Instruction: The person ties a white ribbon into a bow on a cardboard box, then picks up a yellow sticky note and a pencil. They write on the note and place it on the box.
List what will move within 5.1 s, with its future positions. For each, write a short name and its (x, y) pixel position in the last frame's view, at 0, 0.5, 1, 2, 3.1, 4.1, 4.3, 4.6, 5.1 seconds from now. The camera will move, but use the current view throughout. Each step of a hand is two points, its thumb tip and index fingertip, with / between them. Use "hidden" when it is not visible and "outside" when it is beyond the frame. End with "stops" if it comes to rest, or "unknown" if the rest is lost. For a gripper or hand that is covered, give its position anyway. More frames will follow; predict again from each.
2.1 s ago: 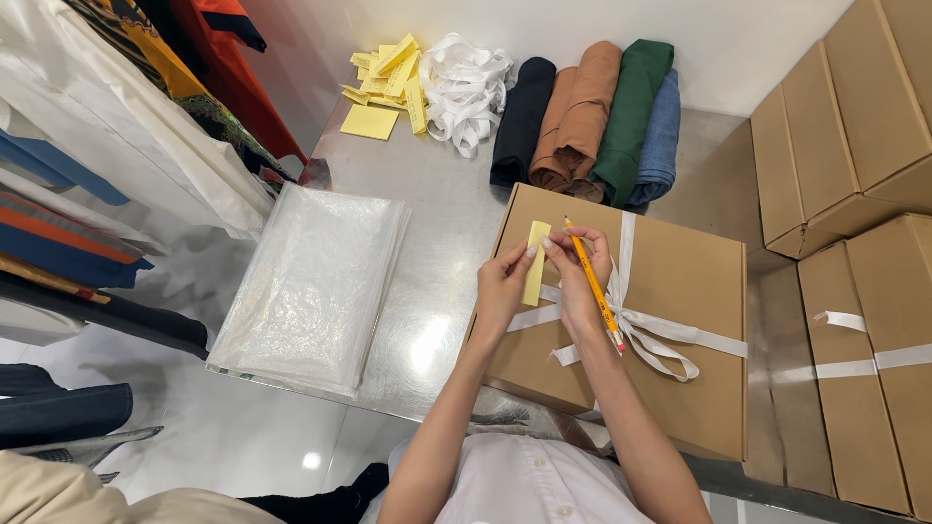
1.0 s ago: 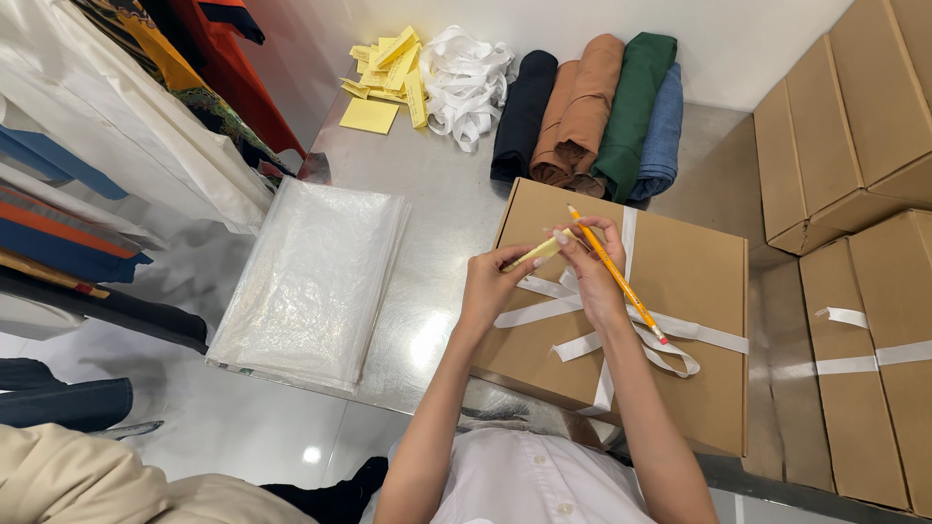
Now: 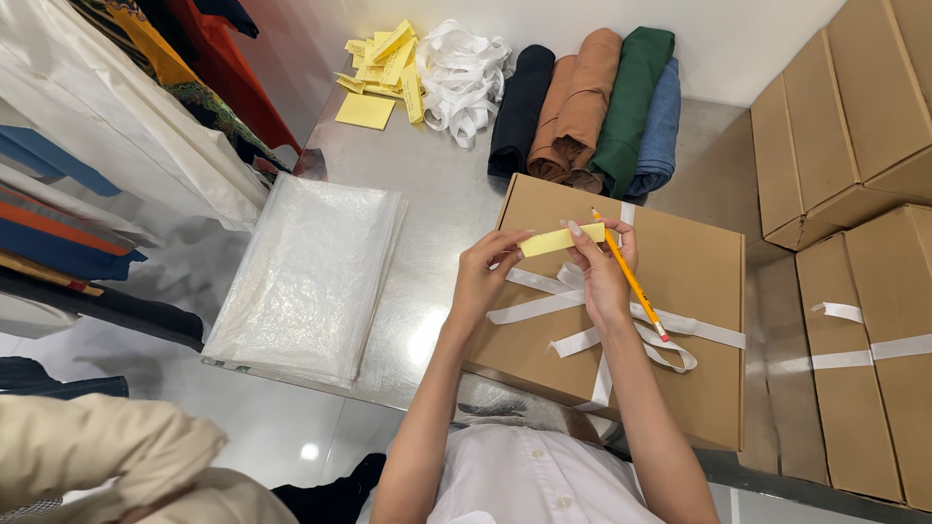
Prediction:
yellow sticky note strip: (562, 239) (558, 240) (550, 242) (536, 240) (545, 248) (580, 239) (558, 246) (544, 253) (573, 267)
yellow pencil with pink eraser: (631, 275) (625, 272) (612, 277) (609, 277) (639, 261) (666, 259) (640, 264) (640, 269) (649, 306)
left hand: (523, 255)/(532, 233) (526, 253)/(535, 236) (544, 252)/(538, 236) (522, 241)/(522, 232) (544, 242)/(547, 237) (511, 230)/(509, 222) (547, 248)/(544, 242) (532, 253)/(532, 245) (558, 264)/(560, 254)
right hand: (573, 226)/(602, 218) (565, 230)/(597, 216) (556, 233)/(593, 218) (553, 229)/(575, 220) (578, 222)/(598, 221) (587, 222)/(608, 222) (555, 230)/(578, 230) (565, 230)/(585, 232) (593, 256)/(619, 252)

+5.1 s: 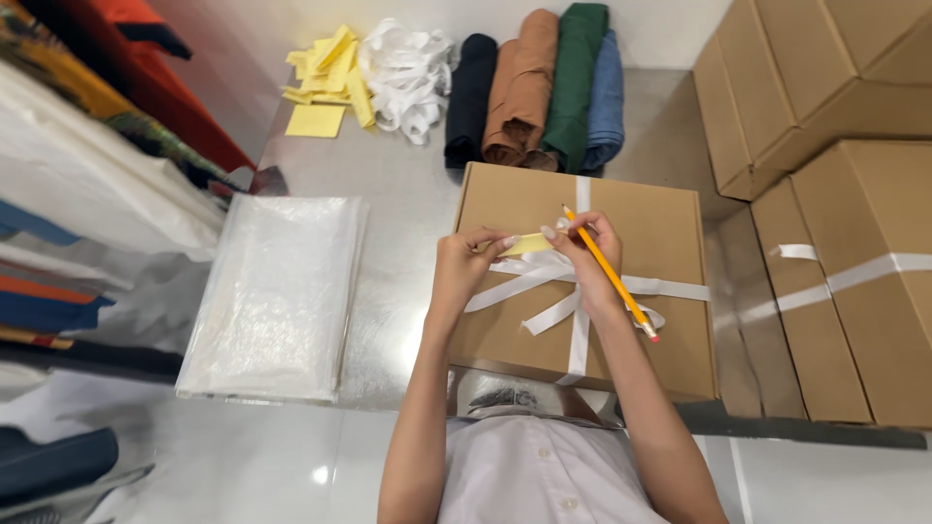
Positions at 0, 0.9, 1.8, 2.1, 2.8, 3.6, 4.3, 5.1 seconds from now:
yellow sticky note strip: (530, 245) (715, 254) (654, 265) (658, 269) (662, 273) (654, 281) (651, 263) (648, 270)
yellow pencil with pink eraser: (609, 272) (792, 314) (719, 298) (717, 301) (731, 298) (723, 305) (712, 299) (711, 305)
left hand: (513, 243)/(514, 233) (621, 250)/(620, 248) (631, 292)/(615, 276) (619, 296)/(601, 283) (599, 283)/(598, 279) (603, 276)/(599, 275) stops
right hand: (548, 232)/(573, 224) (747, 265)/(779, 262) (676, 265)/(691, 254) (683, 269)/(692, 259) (687, 261)/(699, 254) (678, 275)/(685, 266) (676, 261)/(688, 254) (673, 269)/(680, 260)

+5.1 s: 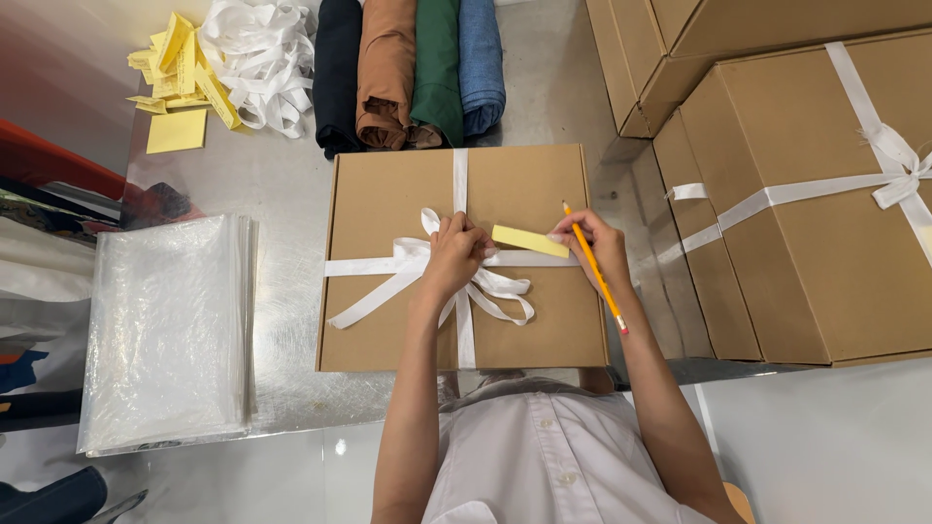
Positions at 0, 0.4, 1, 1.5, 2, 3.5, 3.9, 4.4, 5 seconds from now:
yellow sticky note strip: (530, 242) (532, 244) (530, 237) (541, 229) (596, 205) (523, 234) (525, 229) (512, 226) (510, 222)
yellow pencil with pink eraser: (594, 268) (600, 267) (596, 261) (619, 256) (651, 265) (589, 263) (600, 253) (575, 247) (565, 199)
left hand: (490, 253)/(489, 253) (491, 252)/(488, 253) (493, 250)/(489, 251) (493, 251)/(489, 251) (495, 254)/(490, 255) (496, 257)/(493, 255) (493, 250)/(491, 247) (483, 228)/(471, 213) (481, 229)/(474, 225)
right hand: (554, 236)/(560, 226) (559, 240)/(562, 227) (556, 233)/(560, 221) (567, 230)/(574, 214) (600, 227)/(613, 218) (555, 229)/(553, 223) (555, 224)/(555, 216) (545, 218)/(539, 215) (511, 168)/(496, 184)

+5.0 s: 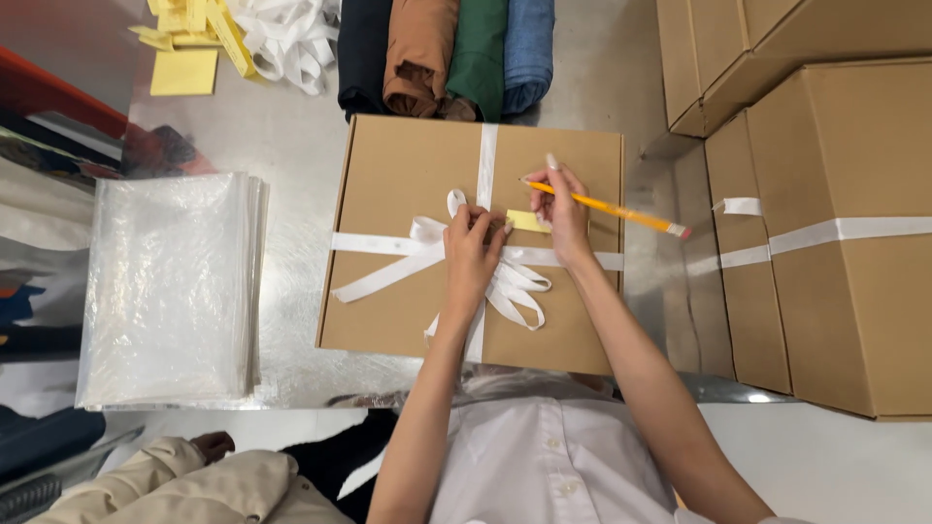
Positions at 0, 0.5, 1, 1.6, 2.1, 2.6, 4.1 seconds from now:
yellow pencil with pink eraser: (606, 207) (604, 198) (583, 201) stops
right hand: (551, 166)/(532, 180) (515, 192)/(533, 197) (518, 200)/(530, 217) stops

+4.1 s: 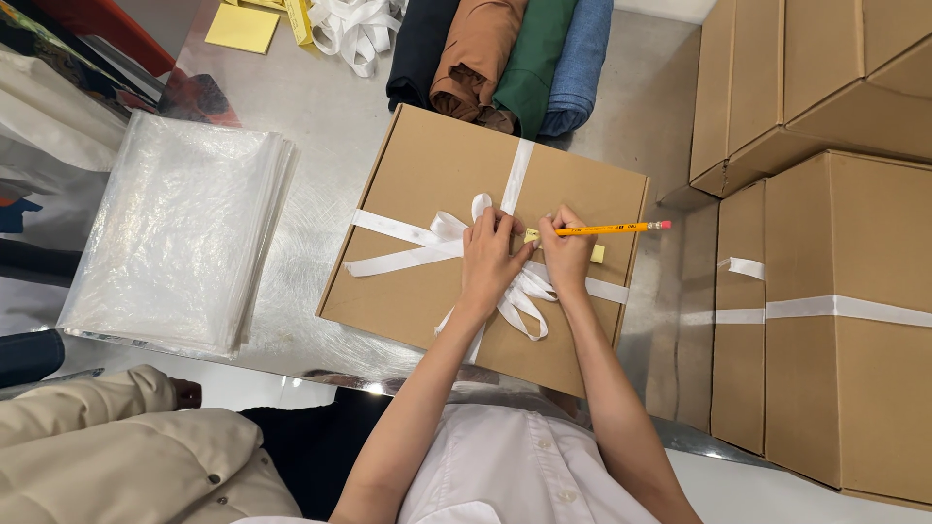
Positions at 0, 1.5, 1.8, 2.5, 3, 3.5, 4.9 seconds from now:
yellow pencil with pink eraser: (601, 230) (634, 234) (618, 258) (627, 241) (626, 242) (628, 243) (620, 240)
right hand: (547, 219)/(552, 236) (563, 211)/(573, 228) (554, 212)/(565, 230) (553, 210)/(563, 233) (554, 212)/(561, 233) (562, 224)/(568, 238) (560, 224)/(565, 240)

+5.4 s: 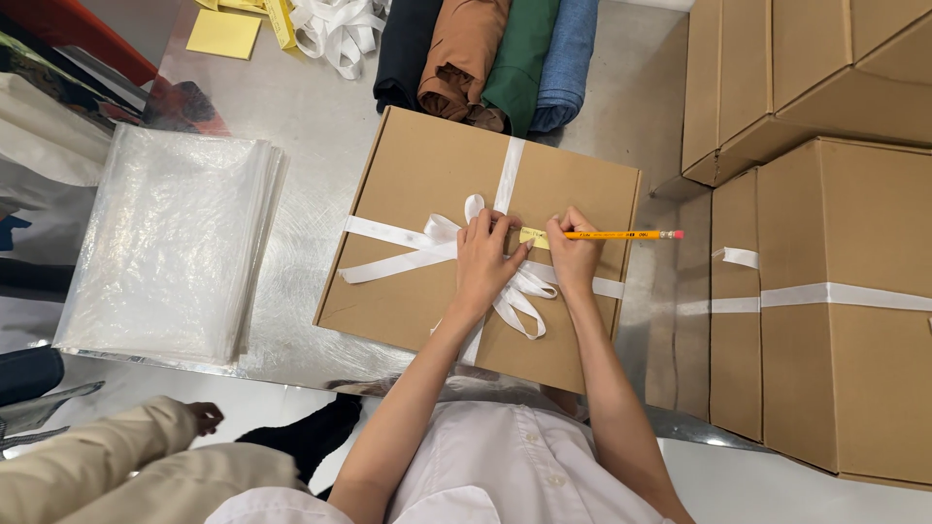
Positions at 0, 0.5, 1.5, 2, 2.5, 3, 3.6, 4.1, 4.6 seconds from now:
yellow pencil with pink eraser: (616, 234) (619, 235) (626, 234) (638, 232) (635, 234) (637, 232) (640, 235) stops
right hand: (557, 221)/(562, 239) (560, 222)/(566, 238) (566, 226)/(570, 239) (571, 222)/(576, 235) (570, 226)/(575, 239) (572, 227)/(577, 241) (576, 228)/(581, 241) stops

